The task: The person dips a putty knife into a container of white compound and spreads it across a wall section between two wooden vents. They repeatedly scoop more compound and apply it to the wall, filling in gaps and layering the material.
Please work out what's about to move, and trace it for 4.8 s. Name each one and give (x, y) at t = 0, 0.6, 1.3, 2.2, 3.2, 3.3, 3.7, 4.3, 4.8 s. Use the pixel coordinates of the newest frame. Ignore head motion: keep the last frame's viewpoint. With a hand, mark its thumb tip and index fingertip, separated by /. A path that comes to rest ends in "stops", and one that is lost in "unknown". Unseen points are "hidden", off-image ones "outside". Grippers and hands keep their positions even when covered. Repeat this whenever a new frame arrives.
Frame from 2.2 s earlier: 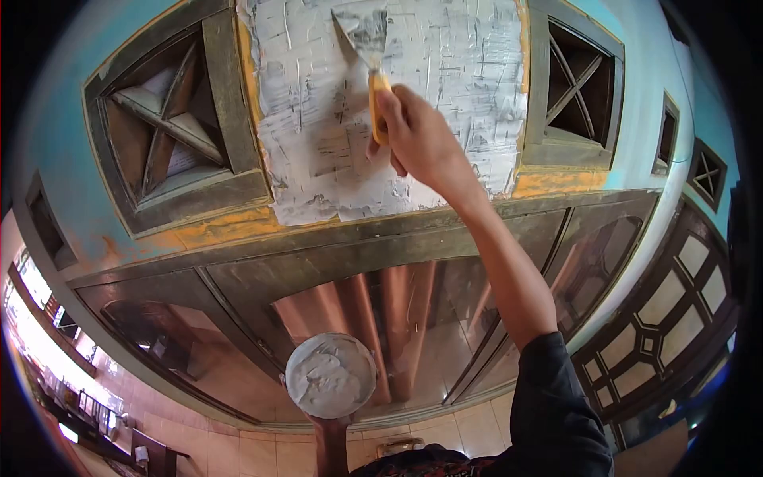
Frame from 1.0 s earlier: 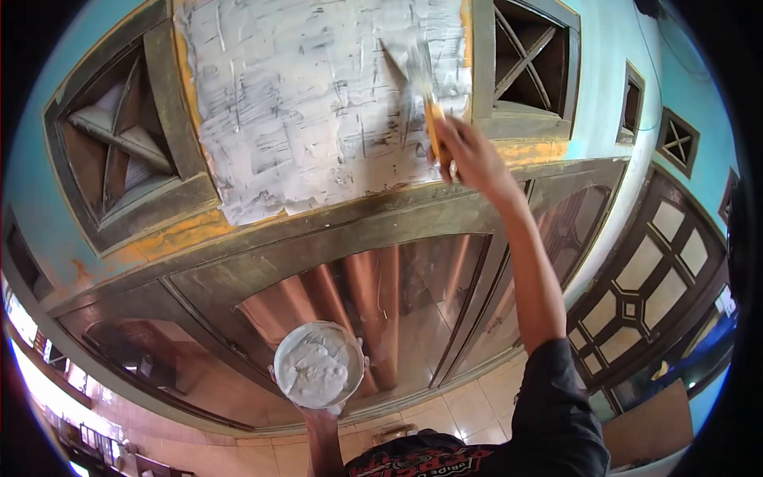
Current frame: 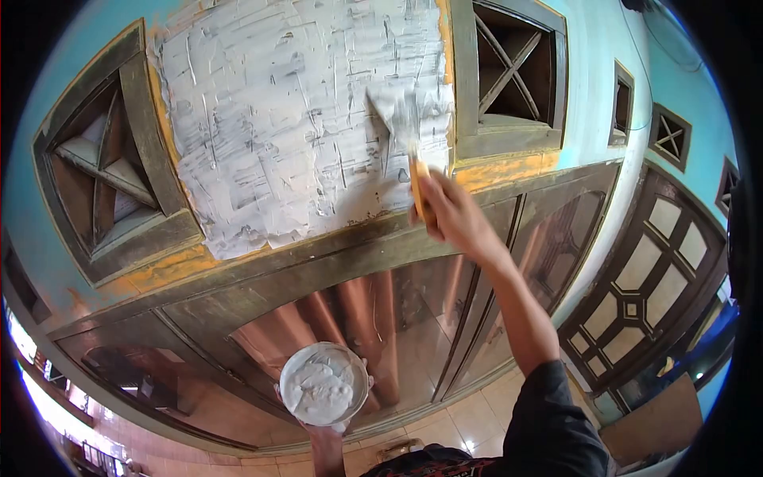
putty knife with yellow handle: (411, 148) (446, 202) (423, 159) (371, 202) (360, 271) (363, 257) (371, 269) (351, 329) (372, 380)
round container of white compound: (323, 384) (324, 386) (330, 386) (324, 386) (310, 393) (312, 392) (311, 393) (316, 393) (328, 397)
left hand: (294, 402)/(307, 359) (278, 388)/(321, 356) (281, 388)/(327, 355) (276, 392)/(313, 360) (263, 396)/(311, 359) (262, 397)/(310, 359) (263, 397)/(311, 361) (268, 398)/(300, 366) (282, 401)/(305, 378)
right hand: (425, 169)/(416, 194) (451, 221)/(441, 240) (434, 195)/(423, 220) (383, 235)/(378, 251) (368, 292)/(365, 300) (372, 277)/(369, 290) (380, 285)/(377, 295) (375, 336)/(378, 335) (391, 371)/(387, 361)

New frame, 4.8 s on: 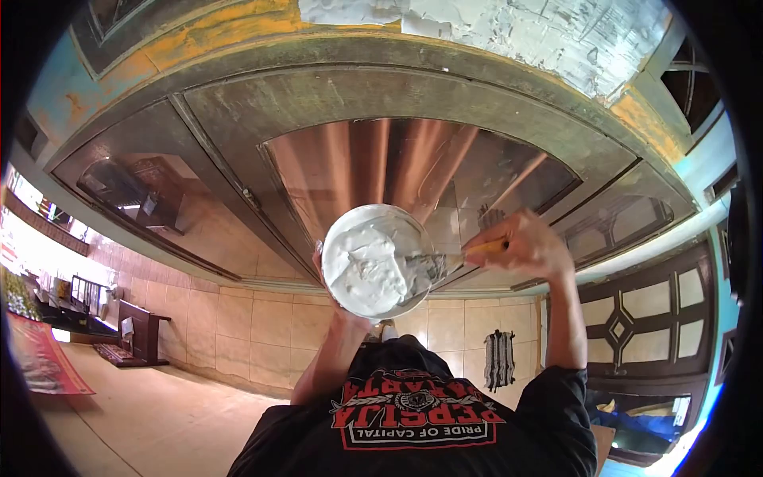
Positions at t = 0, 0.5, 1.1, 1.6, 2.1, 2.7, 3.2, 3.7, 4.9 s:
putty knife with yellow handle: (446, 261) (403, 267) (448, 241) (434, 236) (431, 252) (433, 267) (418, 254) (448, 231) (442, 247)
round container of white compound: (377, 261) (373, 254) (385, 258) (418, 280) (393, 261) (383, 251) (378, 247) (379, 248) (388, 255)
left hand: (316, 251)/(357, 228) (316, 255)/(358, 226) (320, 250)/(363, 225) (368, 242)/(424, 238) (338, 239)/(389, 224) (329, 241)/(367, 220) (317, 243)/(355, 220) (321, 238)/(361, 219) (324, 242)/(371, 219)
right hand: (476, 260)/(471, 245) (417, 279)/(417, 267) (466, 258)/(466, 236) (448, 233)/(442, 222) (482, 254)/(467, 235) (450, 274)/(447, 262) (440, 278)/(438, 251) (469, 254)/(471, 229) (462, 257)/(462, 239)

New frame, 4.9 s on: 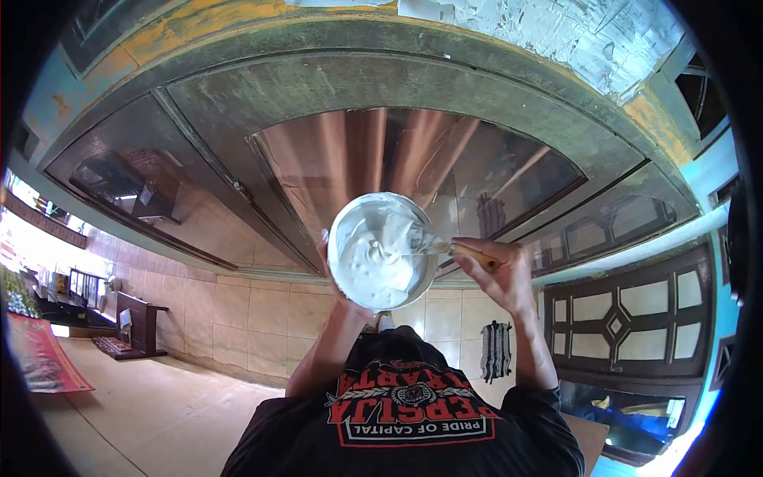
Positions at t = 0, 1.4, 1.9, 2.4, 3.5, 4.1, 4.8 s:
putty knife with yellow handle: (438, 246) (438, 246) (436, 242) (432, 246) (463, 215) (473, 206) (430, 255)
round container of white compound: (381, 252) (383, 241) (381, 241) (381, 234) (386, 224) (386, 226) (375, 239)
left hand: (315, 238)/(364, 214) (315, 231)/(364, 207) (312, 231)/(359, 208) (311, 226)/(360, 199) (304, 207)/(373, 177) (309, 214)/(366, 185) (307, 231)/(348, 209)
right hand: (458, 257)/(458, 237) (477, 245)/(465, 255) (474, 248)/(461, 255) (465, 267)/(458, 258) (521, 218)/(499, 211) (534, 213)/(514, 215) (447, 280)/(456, 259)

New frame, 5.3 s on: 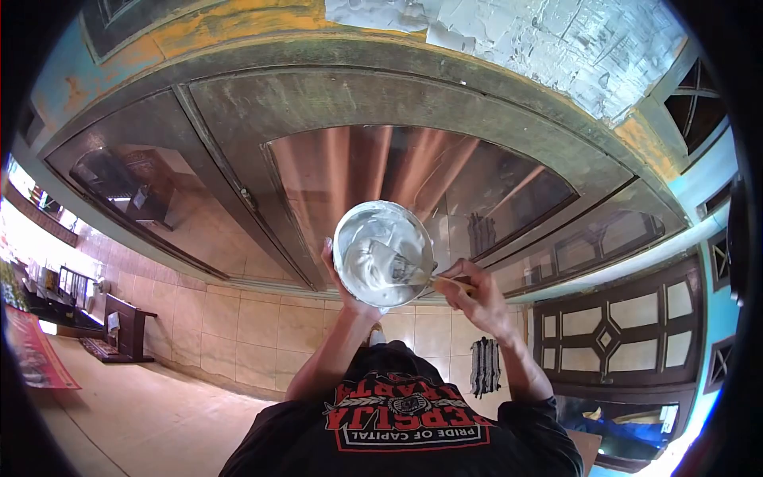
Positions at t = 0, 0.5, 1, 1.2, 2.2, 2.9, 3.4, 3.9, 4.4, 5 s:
putty knife with yellow handle: (420, 275) (432, 260) (442, 260) (449, 261) (458, 263) (460, 255) (464, 246) (551, 213) (663, 42) (677, 86)
round container of white compound: (383, 254) (381, 248) (383, 257) (387, 258) (391, 257) (390, 246) (391, 246) (447, 242) (462, 249) (437, 247)
left hand: (321, 246)/(364, 221) (315, 243)/(360, 221) (323, 247)/(369, 227) (322, 250)/(367, 228) (326, 245)/(374, 223) (325, 233)/(376, 212) (323, 233)/(380, 209) (364, 230)/(446, 188) (454, 342)/(405, 207) (363, 215)/(454, 203)
right hand: (442, 284)/(444, 283) (451, 292)/(460, 273) (473, 271)/(462, 276) (485, 268)/(470, 274) (479, 278)/(474, 277) (487, 273)/(470, 253) (499, 251)/(484, 249) (580, 235)/(587, 210) unknown

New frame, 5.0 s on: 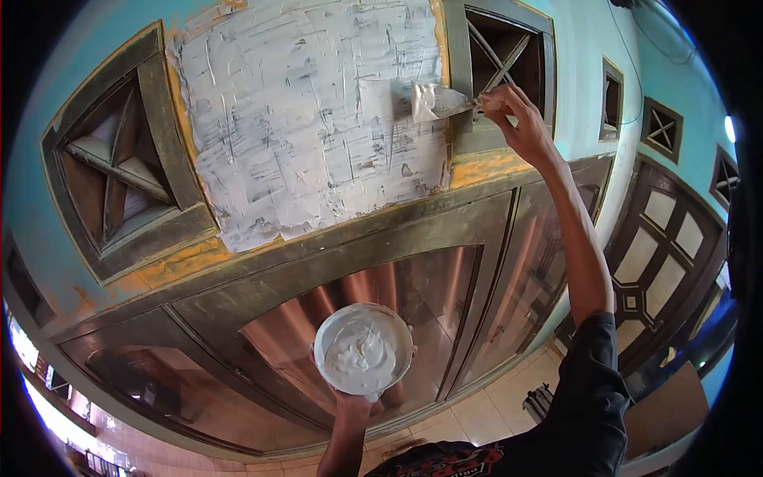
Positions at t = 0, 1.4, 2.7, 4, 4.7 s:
putty knife with yellow handle: (463, 104) (404, 147) (475, 143) (484, 150) (456, 224)
round container of white compound: (362, 349) (356, 352) (358, 358) (357, 357) (347, 373)
left hand: (306, 350)/(360, 318) (310, 369)/(333, 338) (314, 354)/(357, 327) (310, 362)/(358, 331) (302, 374)/(347, 342)
right hand: (491, 112)/(480, 92) (437, 152)/(431, 139) (492, 164)/(494, 143) (496, 171)/(498, 155) (459, 243)/(446, 242)

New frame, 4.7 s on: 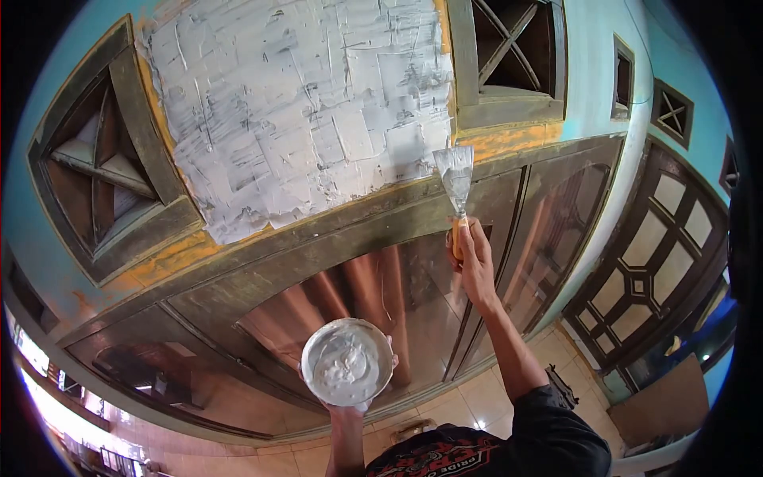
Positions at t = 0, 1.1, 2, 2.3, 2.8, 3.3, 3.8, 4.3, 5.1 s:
putty knife with yellow handle: (459, 205) (466, 141) (476, 129) (410, 140) (445, 128) (446, 126) (455, 119) (467, 122) (448, 84)
left hand: (301, 365)/(347, 330) (298, 361)/(342, 327) (299, 365)/(341, 323) (302, 375)/(314, 332) (292, 371)/(319, 333) (291, 378)/(325, 331) (292, 369)/(330, 328) (292, 364)/(338, 327) unknown
right hand: (463, 226)/(449, 224) (485, 145)/(490, 131) (485, 131)/(487, 129) (435, 145)/(446, 139) (456, 132)/(465, 125) (460, 129)/(468, 124) (465, 120)/(471, 114) (478, 124)/(486, 118) (468, 83)/(472, 78)

